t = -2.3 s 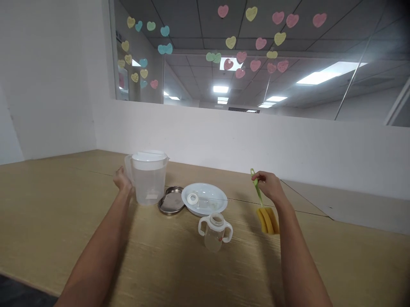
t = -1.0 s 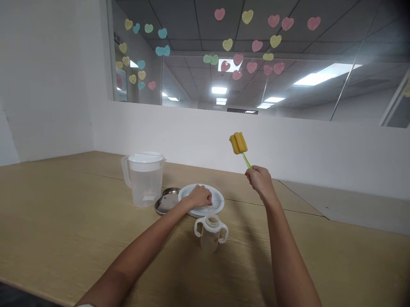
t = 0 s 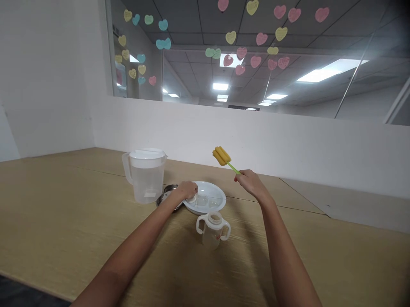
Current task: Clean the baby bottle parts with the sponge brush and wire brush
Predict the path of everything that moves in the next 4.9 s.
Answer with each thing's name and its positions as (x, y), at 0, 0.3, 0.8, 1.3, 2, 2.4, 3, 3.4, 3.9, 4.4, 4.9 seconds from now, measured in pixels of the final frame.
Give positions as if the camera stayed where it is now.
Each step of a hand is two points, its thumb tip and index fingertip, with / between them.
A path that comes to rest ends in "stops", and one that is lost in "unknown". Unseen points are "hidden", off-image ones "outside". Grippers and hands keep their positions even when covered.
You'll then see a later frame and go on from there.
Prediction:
yellow sponge brush with green handle: (229, 164) (229, 164) (225, 165) (219, 167) (223, 174) (221, 180) (219, 184) (216, 185) (214, 183) (219, 179) (219, 179)
clear bottle straw with white weight: (198, 198) (198, 195) (202, 183) (197, 172) (198, 169) (203, 167) (217, 175) (220, 170) (193, 166) (171, 183) (167, 199)
left hand: (195, 192)/(197, 193) (200, 190)/(196, 193) (205, 183)/(204, 182) (204, 165)/(203, 166) (204, 163)/(203, 165) (205, 165)/(204, 164) (218, 177)/(218, 174) (221, 173)/(219, 171) (196, 159)/(191, 159) (176, 177)/(177, 175) (172, 194)/(172, 193)
right hand: (239, 179)/(237, 182) (239, 179)/(237, 182) (236, 180)/(235, 184) (232, 181)/(232, 186) (237, 186)/(239, 190) (238, 193)/(245, 199) (233, 193)/(238, 200) (229, 194)/(233, 201) (231, 196)/(239, 202) (235, 193)/(242, 199) (236, 193)/(247, 198)

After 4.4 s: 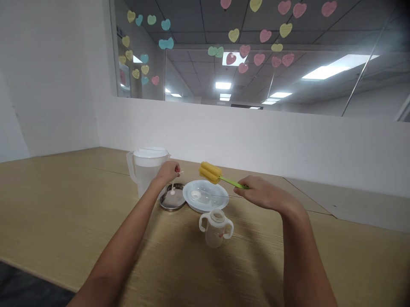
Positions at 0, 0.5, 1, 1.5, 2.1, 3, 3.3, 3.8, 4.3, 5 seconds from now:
yellow sponge brush with green handle: (221, 177) (221, 177) (221, 177) (222, 176) (223, 175) (226, 173) (219, 171) (210, 171) (212, 174) (234, 157)
clear bottle straw with white weight: (174, 181) (169, 197) stops
clear bottle cap: (206, 199) (206, 199) (206, 199) (207, 197) (208, 196) (212, 161) (206, 165) (193, 157) (200, 166) (201, 156)
left hand: (178, 175)/(179, 174) (174, 192)/(175, 191) (181, 190)/(178, 188) (212, 198)/(214, 196) (205, 200)/(211, 192) (209, 159)/(213, 153) (206, 162)/(204, 160) (197, 166)/(198, 144) (197, 172)/(201, 158) (200, 161)/(198, 148)
right hand: (237, 191)/(244, 197) (238, 191)/(249, 196) (238, 191)/(249, 196) (239, 190)/(252, 194) (240, 189)/(253, 193) (240, 184)/(245, 193) (231, 182)/(238, 191) (219, 184)/(227, 199) (225, 185)/(235, 194) (239, 172)/(238, 182)

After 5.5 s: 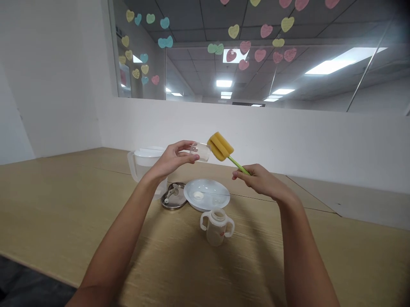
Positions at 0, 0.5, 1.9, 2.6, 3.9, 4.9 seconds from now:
yellow sponge brush with green handle: (229, 157) (236, 163) (232, 168) (232, 168) (226, 172) (218, 177)
clear bottle cap: (200, 152) (181, 165) hidden (172, 196) stops
clear silicone nipple: (217, 199) (217, 199) (217, 199) (218, 199) (208, 162) (202, 169)
left hand: (198, 157)/(199, 145) (182, 168)/(182, 158) unknown
right hand: (235, 174)/(235, 183) (243, 179)/(246, 189) (243, 182)/(258, 189) (243, 182)/(259, 188) (237, 184)/(248, 190) (230, 186)/(241, 194)

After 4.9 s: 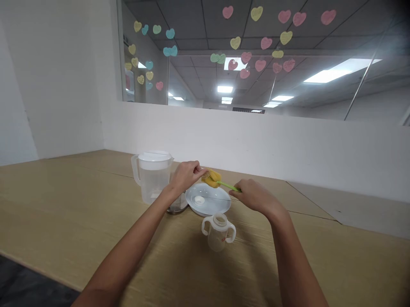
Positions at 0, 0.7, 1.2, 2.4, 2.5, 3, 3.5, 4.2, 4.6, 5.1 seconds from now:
yellow sponge brush with green handle: (220, 182) (229, 177) (227, 177) (227, 178) (226, 178) (230, 177) (224, 173) (219, 179) stops
clear silicone nipple: (206, 174) (179, 194) (180, 196) hidden hidden hidden (182, 201) stops
white screw collar ring: (200, 200) (200, 200) (200, 200) (201, 199) (201, 200) (205, 190) (204, 163) (205, 177) (206, 174) (211, 174)
left hand: (208, 171)/(199, 174) (176, 201)/(178, 198) (180, 197)/(181, 194) (201, 204)/(198, 202) (200, 206)/(198, 203) (204, 195)/(202, 189) (208, 169)/(207, 153) (207, 176)/(207, 173) (207, 178)/(210, 170) (210, 182)/(214, 167)
right hand: (232, 191)/(242, 199) (241, 189)/(255, 194) (239, 190)/(255, 195) (240, 191)/(256, 196) (240, 191)/(256, 196) (243, 190)/(259, 194) (234, 185)/(234, 195) (229, 184)/(245, 195) (221, 183)/(233, 194) (221, 181)/(230, 195)

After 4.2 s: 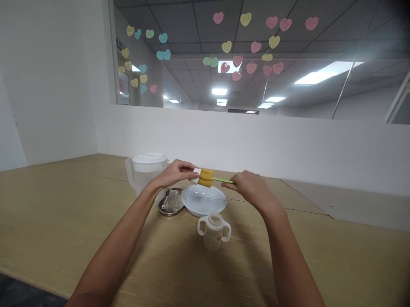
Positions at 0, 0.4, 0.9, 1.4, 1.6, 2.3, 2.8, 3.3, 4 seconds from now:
yellow sponge brush with green handle: (213, 179) (209, 177) (212, 177) (216, 176) (218, 176) (212, 170) (210, 173) (227, 170) (224, 172)
white screw collar ring: (196, 176) (197, 172) (202, 173) (197, 171) (198, 171) (187, 170) (187, 172) (177, 187) (174, 204)
left hand: (200, 176)/(201, 173) (200, 178)/(204, 170) (203, 182)/(207, 167) (198, 182)/(201, 151) (198, 180)/(200, 150) (187, 177)/(195, 149) (193, 180)/(194, 149) (176, 194)/(183, 176) (179, 208)/(180, 196)
right hand: (222, 184)/(238, 193) (215, 182)/(227, 193) (215, 181)/(224, 194) (223, 183)/(230, 193) (226, 184)/(232, 192) (218, 180)/(225, 189) (217, 182)/(223, 192) (235, 180)/(241, 190) (232, 183)/(237, 192)

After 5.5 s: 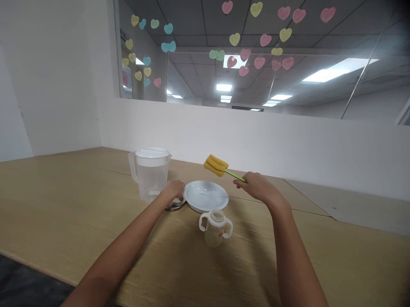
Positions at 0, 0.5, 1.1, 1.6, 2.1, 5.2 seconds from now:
yellow sponge brush with green handle: (226, 171) (226, 172) (226, 172) (226, 172) (226, 172) (241, 163)
right hand: (236, 182)/(240, 189) (236, 182)/(240, 191) (236, 183)/(240, 191) (236, 183)/(241, 191) (236, 183)/(240, 191) (246, 176)/(249, 182)

